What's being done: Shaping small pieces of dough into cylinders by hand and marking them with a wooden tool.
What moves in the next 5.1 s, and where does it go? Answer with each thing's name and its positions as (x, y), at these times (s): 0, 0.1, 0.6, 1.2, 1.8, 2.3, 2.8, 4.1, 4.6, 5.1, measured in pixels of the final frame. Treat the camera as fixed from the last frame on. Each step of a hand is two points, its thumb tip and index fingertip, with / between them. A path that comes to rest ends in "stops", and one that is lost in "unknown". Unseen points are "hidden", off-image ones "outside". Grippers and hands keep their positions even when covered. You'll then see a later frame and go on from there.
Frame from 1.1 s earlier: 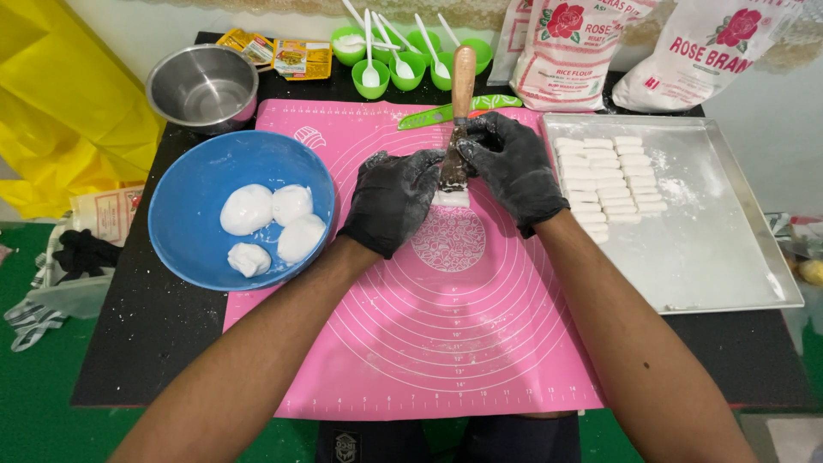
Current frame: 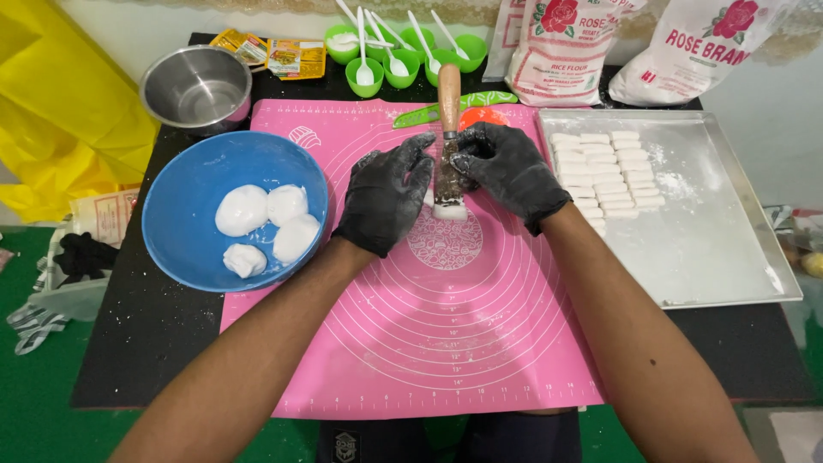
metal scraper with wooden handle: (449, 136) (449, 138) (443, 157) (445, 218) (501, 82) (504, 76) (501, 83) (471, 114) (469, 128) (479, 116)
small white dough cylinder: (450, 212) (450, 214) (452, 233) (473, 285) (468, 170) (456, 157) (451, 145) (443, 145) (440, 142) (437, 139)
left hand: (428, 163)/(432, 137) (426, 160)/(429, 134) (429, 152)/(425, 128) (422, 151)/(427, 125) (455, 148)/(468, 161) (430, 138)/(453, 151) (426, 134)/(449, 146) (420, 134)/(447, 142) (413, 127)/(445, 137) (417, 131)/(440, 145)
right hand: (451, 162)/(452, 153) (452, 164)/(453, 156) (452, 177)/(445, 166) (453, 245)/(443, 224) (491, 111)/(494, 98) (490, 106)/(501, 99) (485, 106)/(500, 94) (468, 138)/(486, 120) (464, 134)/(481, 113) (477, 136)/(489, 130)

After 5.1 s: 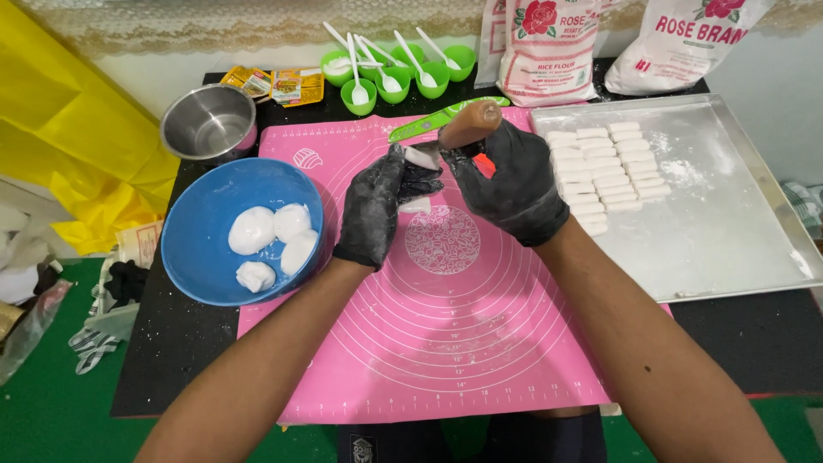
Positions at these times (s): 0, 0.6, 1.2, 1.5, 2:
metal scraper with wooden handle: (459, 131) (476, 107) (495, 78) (514, 94) (520, 152)
right hand: (460, 151)/(470, 144) (461, 130)/(483, 124) (483, 102)/(486, 89) (520, 114)/(519, 107) (528, 149)/(533, 146)

